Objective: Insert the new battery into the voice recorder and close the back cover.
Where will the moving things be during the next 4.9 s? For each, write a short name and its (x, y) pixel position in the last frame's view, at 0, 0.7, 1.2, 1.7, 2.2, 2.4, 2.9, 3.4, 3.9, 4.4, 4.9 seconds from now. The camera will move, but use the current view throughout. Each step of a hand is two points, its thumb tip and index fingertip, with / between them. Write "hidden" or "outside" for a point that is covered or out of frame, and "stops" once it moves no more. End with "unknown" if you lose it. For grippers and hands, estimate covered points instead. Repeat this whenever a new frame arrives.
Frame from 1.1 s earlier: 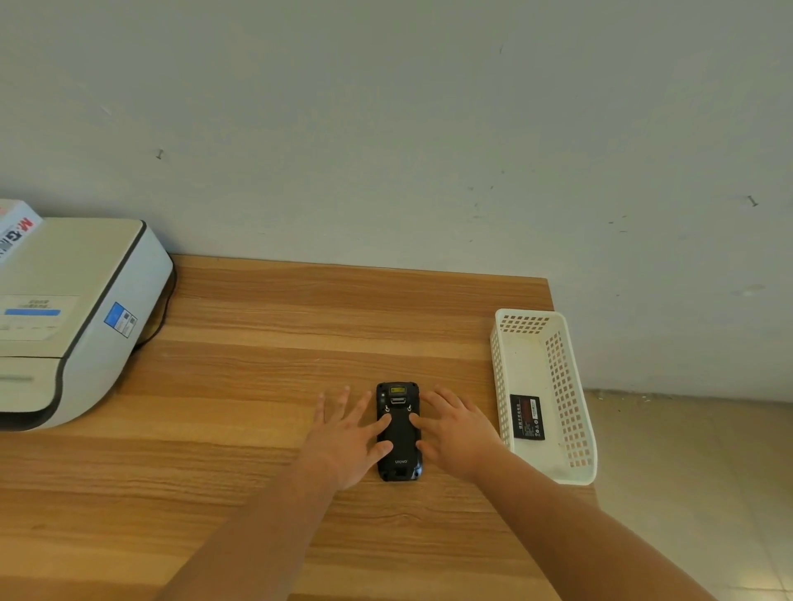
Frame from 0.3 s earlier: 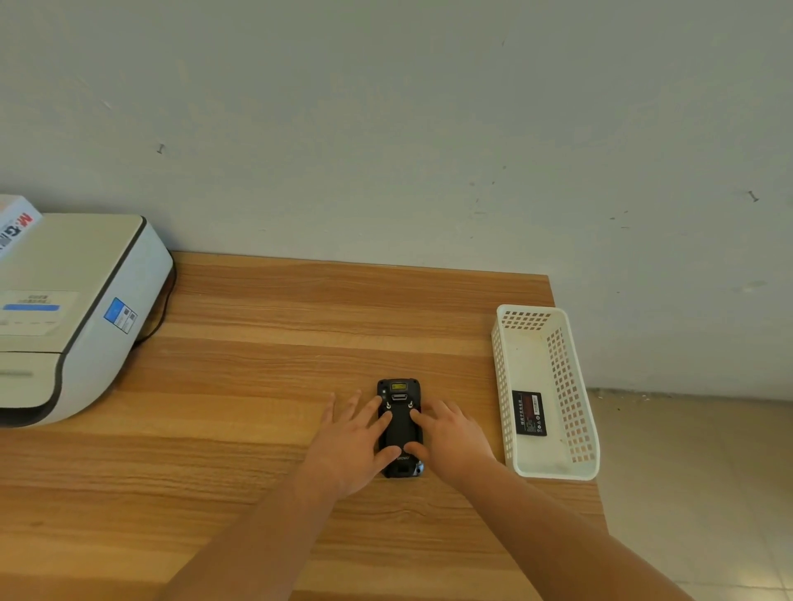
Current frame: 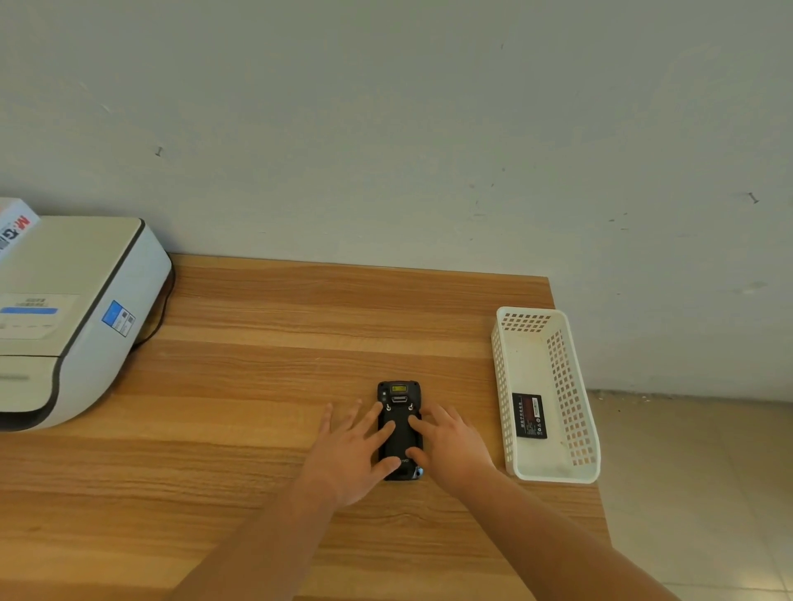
left hand: (402, 456)/(394, 415) (397, 412)/(393, 391) (397, 414)/(397, 398) (398, 416)/(397, 398) (396, 415)/(400, 394) (395, 415)/(400, 391) (391, 414)/(400, 386) (392, 415)/(394, 392) (400, 423)/(397, 382) (398, 422)/(396, 386) (396, 422)/(381, 390)
right hand: (407, 443)/(408, 411) (408, 418)/(411, 396) (406, 420)/(411, 398) (405, 420)/(409, 398) (407, 422)/(411, 401) (409, 422)/(413, 400) (409, 421)/(413, 399) (409, 420)/(412, 399) (409, 420)/(408, 397) (409, 420)/(408, 396) (415, 412)/(427, 404)

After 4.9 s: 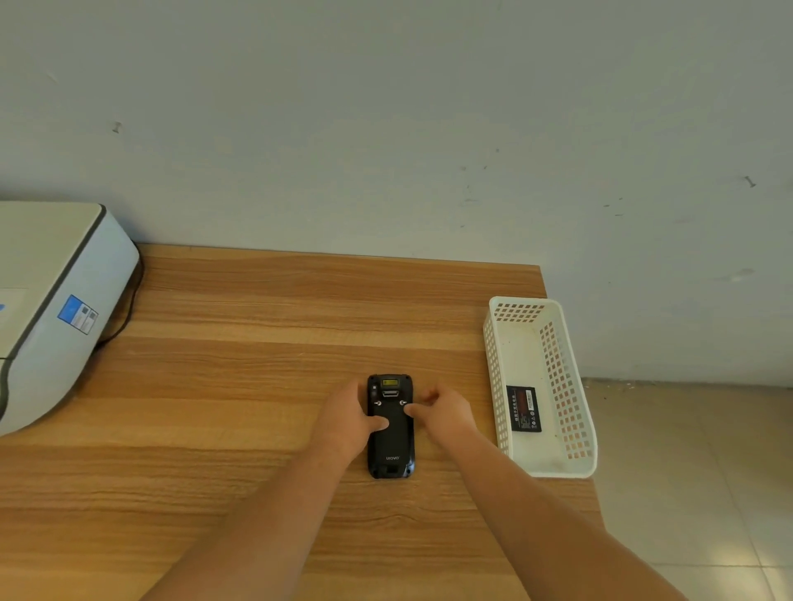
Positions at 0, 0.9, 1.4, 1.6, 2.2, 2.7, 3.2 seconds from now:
left hand: (386, 420)/(370, 386) (382, 409)/(373, 393) (384, 428)/(370, 406) (383, 435)/(370, 412) (384, 459)/(369, 421) (381, 413)/(371, 414) (383, 443)/(368, 419)
right hand: (406, 408)/(418, 400) (401, 412)/(413, 410) (400, 431)/(415, 426) (402, 435)/(417, 428) (404, 459)/(414, 439) (404, 408)/(418, 407) (406, 438)/(417, 428)

